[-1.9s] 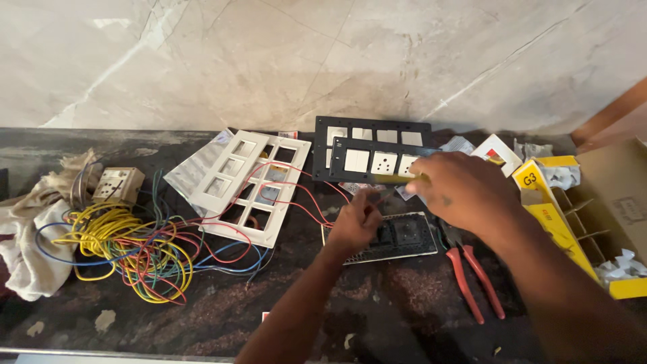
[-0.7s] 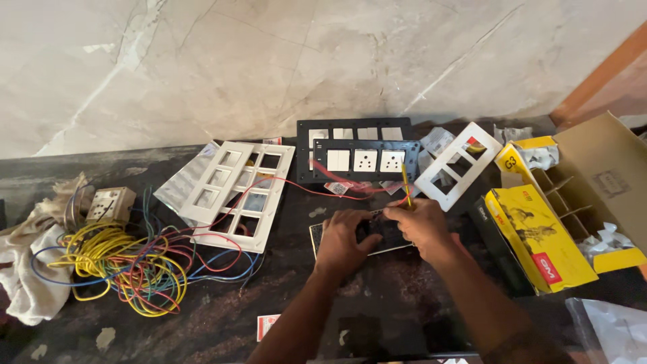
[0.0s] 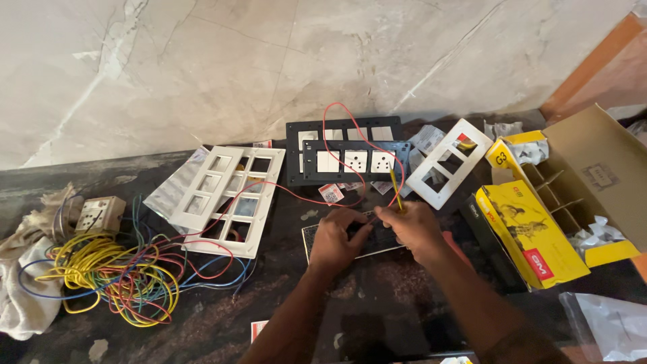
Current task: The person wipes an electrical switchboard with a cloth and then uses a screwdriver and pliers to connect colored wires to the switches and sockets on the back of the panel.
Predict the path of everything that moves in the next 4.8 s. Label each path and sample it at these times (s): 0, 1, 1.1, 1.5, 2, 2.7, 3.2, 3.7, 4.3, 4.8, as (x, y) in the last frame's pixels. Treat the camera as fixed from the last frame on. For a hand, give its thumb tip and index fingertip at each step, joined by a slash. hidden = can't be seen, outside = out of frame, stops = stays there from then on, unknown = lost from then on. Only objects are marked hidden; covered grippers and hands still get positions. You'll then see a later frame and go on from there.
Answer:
yellow screwdriver: (397, 192) (396, 192) (395, 193) (395, 192) (387, 196) (470, 222) (376, 207) (370, 205) (361, 211) (352, 217)
right hand: (378, 210)/(387, 223) (376, 209)/(386, 219) (376, 209)/(387, 221) (377, 210)/(387, 221) (374, 219)/(383, 220) (467, 231)/(476, 223) (371, 215)/(374, 207) (369, 214)/(369, 205) (360, 222)/(364, 217) (353, 222)/(340, 201)

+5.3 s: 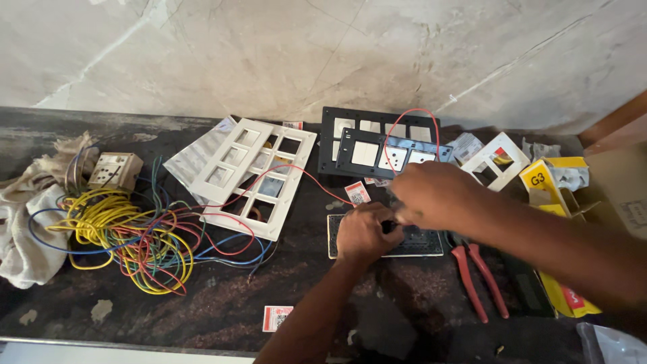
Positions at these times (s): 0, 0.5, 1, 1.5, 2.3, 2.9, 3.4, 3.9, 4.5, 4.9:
right hand: (406, 220)/(407, 203) (411, 219)/(396, 206) (405, 219)/(401, 203) (398, 212)/(409, 206) (396, 219)/(404, 203) (401, 226)/(392, 200) (401, 217)/(408, 203) stops

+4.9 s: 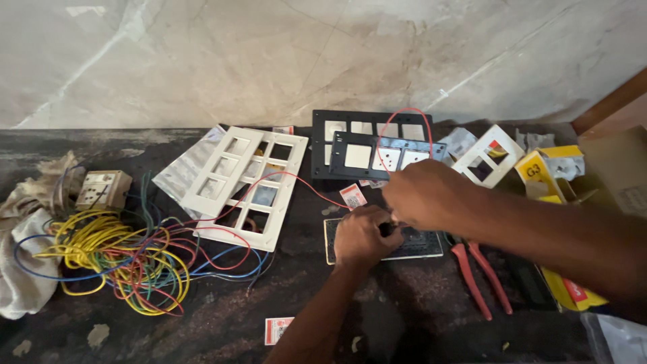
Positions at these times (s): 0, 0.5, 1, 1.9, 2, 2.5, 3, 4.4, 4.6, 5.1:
yellow screwdriver: hidden hidden hidden hidden (396, 216) hidden hidden (402, 260) (406, 261) (408, 272)
red-handled pliers: (472, 263) (472, 263) (472, 263) (472, 263) (472, 263) (472, 263) (472, 263) (472, 263) (472, 263) (463, 243)
white-edged black switchboard panel: (384, 239) (383, 239) (382, 238) (383, 236) (383, 236) (381, 236) (381, 236) (388, 230) (394, 228) (399, 233)
red wire: (378, 150) (377, 149) (377, 149) (379, 145) (378, 145) (376, 147) (376, 147) (386, 143) (392, 141) (384, 146)
left hand: (397, 230)/(390, 220) (396, 231)/(388, 216) (395, 227)/(388, 224) (395, 225)/(390, 219) (396, 228)/(388, 222) (394, 227)/(391, 220) (395, 227)/(388, 221) (400, 221)/(396, 196) (436, 208)/(434, 201) (442, 195)/(445, 193)
right hand: (399, 221)/(408, 207) (393, 213)/(393, 199) (401, 209)/(407, 200) (419, 215)/(422, 207) (407, 212)/(416, 198) (405, 213)/(409, 206) (417, 216)/(417, 210) (412, 275)/(413, 262) (410, 275)/(413, 255) (450, 250)/(467, 235)

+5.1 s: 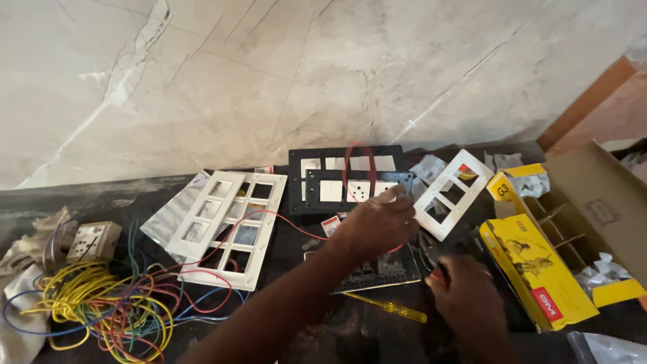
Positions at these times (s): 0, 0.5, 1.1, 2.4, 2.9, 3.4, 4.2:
red-handled pliers: (438, 273) (455, 276) (426, 314) (409, 304) (409, 303) (408, 305) (427, 322)
white-edged black switchboard panel: (369, 269) (369, 264) (364, 256) (363, 258) (364, 259) (362, 260) (372, 263)
red wire: (348, 187) (294, 220) (295, 248) (300, 250) (300, 247) (300, 247) (302, 242)
left hand: (405, 229)/(408, 226) (376, 271)/(375, 266) (376, 275)/(379, 267) (376, 274)/(373, 269) (374, 268)/(371, 264) (376, 269)/(371, 267) (372, 245)/(367, 231)
right hand: (427, 280)/(442, 264) (451, 286)/(450, 280) (430, 338)/(434, 343) (403, 323)/(411, 338) (400, 321)/(402, 329) (399, 321)/(401, 327) (428, 342)/(421, 346)

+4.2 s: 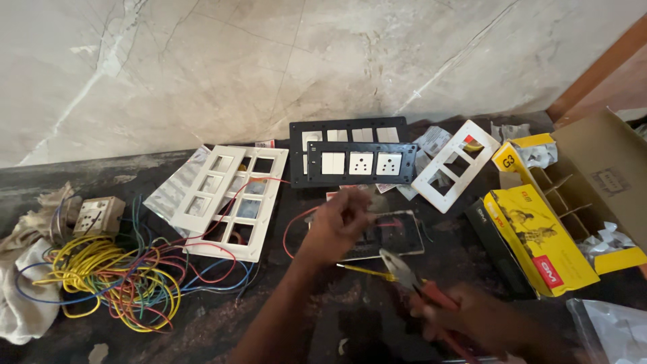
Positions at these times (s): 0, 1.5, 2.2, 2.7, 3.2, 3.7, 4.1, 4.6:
red-handled pliers: (425, 293) (434, 237) (428, 227) (456, 233) (458, 235) stops
white-edged black switchboard panel: (370, 237) (362, 238) (364, 227) (366, 219) (362, 225) stops
red wire: (299, 216) (320, 221) (322, 215) (319, 217) (312, 212) (301, 213) stops
left hand: (371, 219)/(365, 205) (404, 215)/(403, 225) (403, 212)/(383, 217) (380, 198)/(383, 189) (374, 202)/(381, 194) (374, 203)/(379, 206) stops
right hand: (426, 312)/(419, 317) (429, 256)/(438, 250) (421, 236)/(417, 247) (447, 251)/(466, 250) (402, 218)/(408, 188) (389, 210)/(392, 206) (389, 214)/(393, 211) (398, 209)/(391, 222)

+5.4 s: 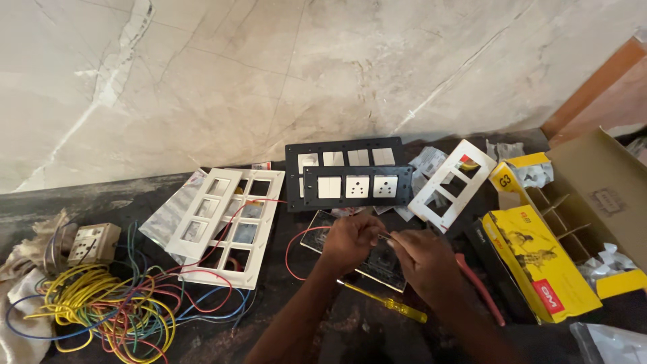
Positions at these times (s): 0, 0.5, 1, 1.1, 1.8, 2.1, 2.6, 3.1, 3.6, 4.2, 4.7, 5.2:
yellow screwdriver: (387, 302) (387, 302) (387, 302) (387, 302) (387, 302) (387, 302) (380, 305) (417, 247) (411, 230) (406, 228) (403, 228) hidden
white-edged black switchboard panel: (357, 251) (357, 251) (357, 251) (357, 251) (356, 252) (355, 251) (351, 265) (349, 255) (354, 251) stops
red wire: (300, 234) (302, 233) (300, 234) (300, 234) (291, 226) (289, 214) (290, 223) (285, 218) (284, 217) (283, 213) stops
left hand: (375, 228)/(380, 231) (376, 229)/(380, 229) (371, 227)/(378, 230) (372, 226)/(378, 230) (379, 226)/(377, 222) (375, 231)/(373, 231) (372, 251)/(374, 241) (374, 244)/(363, 229) (382, 263)/(375, 242) (384, 259)/(377, 243) stops
right hand: (390, 245)/(395, 233) (395, 230)/(397, 227) (391, 236)/(386, 230) (388, 235)/(385, 229) (379, 251)/(393, 224) (388, 280)/(383, 244) (389, 314)/(394, 291) (416, 255)/(415, 242) (402, 232)/(408, 226) (398, 227)/(405, 219) (395, 218)/(405, 214) (382, 238)/(390, 228)

